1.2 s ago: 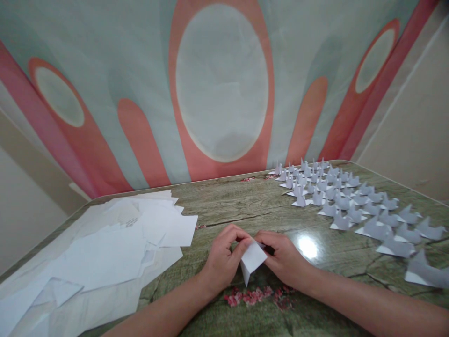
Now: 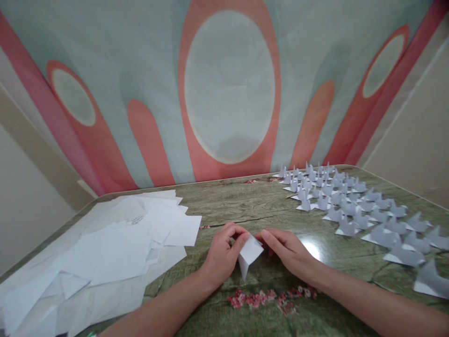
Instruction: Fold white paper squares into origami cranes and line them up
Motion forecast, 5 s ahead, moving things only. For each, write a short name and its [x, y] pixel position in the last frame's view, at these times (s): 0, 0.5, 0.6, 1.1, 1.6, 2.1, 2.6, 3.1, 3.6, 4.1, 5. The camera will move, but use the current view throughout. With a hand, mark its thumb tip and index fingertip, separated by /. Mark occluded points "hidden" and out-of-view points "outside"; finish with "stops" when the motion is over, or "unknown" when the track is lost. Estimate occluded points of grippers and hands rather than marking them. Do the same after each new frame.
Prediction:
small folded white paper square: [250, 252] [259, 231] [260, 231] [255, 236] [255, 238] [254, 242] [258, 235] [254, 238] [254, 243] [253, 247] [256, 249]
left hand: [248, 236]/[249, 241] [248, 237]/[247, 228] [248, 237]/[249, 228] [247, 235]/[249, 232] [249, 236]/[251, 235] [249, 237]/[251, 235] [249, 238]/[251, 230] [253, 242]/[253, 238] [252, 241]/[252, 241] [253, 242]/[251, 244] [256, 243]/[250, 240]
right hand: [261, 237]/[261, 253] [270, 229]/[265, 231] [270, 229]/[265, 232] [265, 236]/[262, 240] [265, 237]/[260, 241] [262, 240]/[257, 242] [266, 233]/[261, 232] [260, 239]/[258, 241] [260, 243]/[250, 238] [261, 246]/[248, 240] [258, 241]/[253, 243]

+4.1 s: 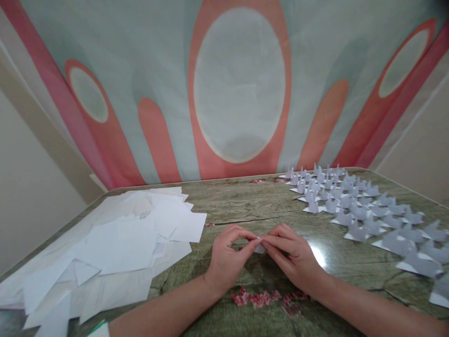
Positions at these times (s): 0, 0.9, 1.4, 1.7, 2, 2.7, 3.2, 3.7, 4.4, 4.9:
left hand: [259, 241]/[257, 243] [262, 242]/[255, 239] [263, 246]/[257, 232] [260, 242]/[253, 231] [257, 239]/[256, 231] [252, 230]/[252, 242] [254, 233]/[253, 249] [256, 236]/[252, 253] [252, 233]/[256, 232] [252, 234]/[256, 231]
right hand: [267, 246]/[254, 239] [264, 241]/[258, 242] [263, 241]/[261, 247] [263, 241]/[263, 246] [261, 247]/[267, 255] [261, 251]/[269, 263] [264, 239]/[264, 248] [268, 236]/[265, 227] [268, 238]/[264, 238] [270, 242]/[265, 238]

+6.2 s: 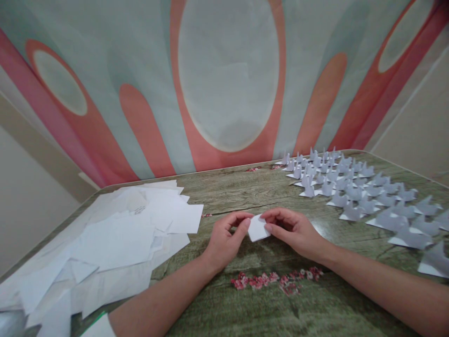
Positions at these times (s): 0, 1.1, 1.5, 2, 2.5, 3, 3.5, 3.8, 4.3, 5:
left hand: [249, 222]/[253, 219] [247, 222]/[252, 220] [249, 230]/[253, 224] [248, 242]/[253, 239] [249, 248]/[255, 239] [256, 249]/[258, 240] [253, 243]/[255, 220] [251, 235]/[256, 225] [252, 230]/[253, 219] [256, 234]/[260, 224]
right hand: [267, 227]/[262, 220] [265, 228]/[257, 223] [264, 233]/[256, 225] [268, 231]/[258, 229] [268, 234]/[258, 229] [267, 233]/[259, 229] [261, 239]/[261, 229] [262, 239]/[260, 225] [273, 224]/[264, 223] [263, 227]/[261, 229]

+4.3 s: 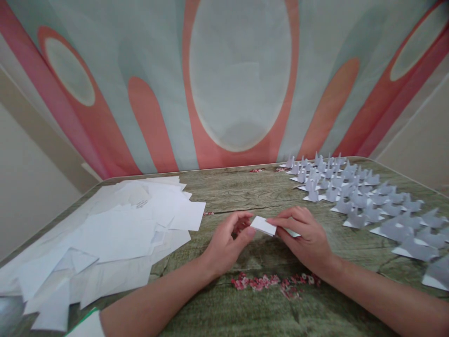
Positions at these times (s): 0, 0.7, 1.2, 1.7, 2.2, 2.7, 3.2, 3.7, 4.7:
small folded white paper square: [263, 226] [260, 231] [263, 238] [265, 250] [263, 249] [255, 241] [260, 233] [258, 231] [261, 232]
left hand: [256, 231]/[257, 220] [260, 234]/[263, 225] [259, 234]/[263, 239] [260, 241]/[258, 255] [260, 240]/[260, 249] [255, 229]/[255, 238] [255, 227]/[254, 240] [251, 224]/[246, 235] [254, 228]/[254, 236]
right hand: [277, 226]/[268, 224] [267, 228]/[264, 230] [265, 233]/[269, 241] [265, 237]/[264, 240] [264, 235]/[266, 242] [263, 237]/[266, 246] [267, 226]/[269, 236] [266, 227]/[264, 232] [265, 233]/[261, 217]

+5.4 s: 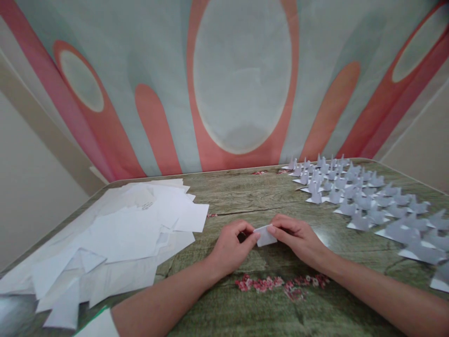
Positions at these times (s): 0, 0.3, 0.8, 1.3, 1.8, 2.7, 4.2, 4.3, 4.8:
left hand: [259, 235]/[257, 240] [258, 233]/[258, 243] [262, 250]/[268, 240] [262, 248]/[267, 244] [261, 246]/[262, 246] [256, 258]/[263, 253] [262, 274]/[264, 249] stops
right hand: [270, 229]/[270, 240] [270, 227]/[271, 240] [271, 229]/[270, 231] [279, 247]/[268, 243] [275, 248]/[269, 249] [272, 239]/[270, 242] stops

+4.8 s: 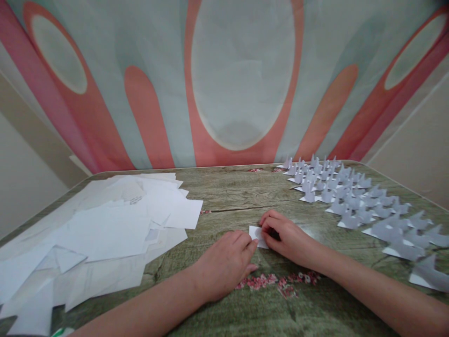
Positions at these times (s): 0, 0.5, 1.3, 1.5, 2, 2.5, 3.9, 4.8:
right hand: [266, 234]/[265, 238] [267, 234]/[264, 235] [268, 235]/[269, 240] [268, 235]/[268, 240] [268, 235]/[267, 240] [271, 235]/[267, 232] [277, 251]/[273, 252] [274, 247]/[268, 245]

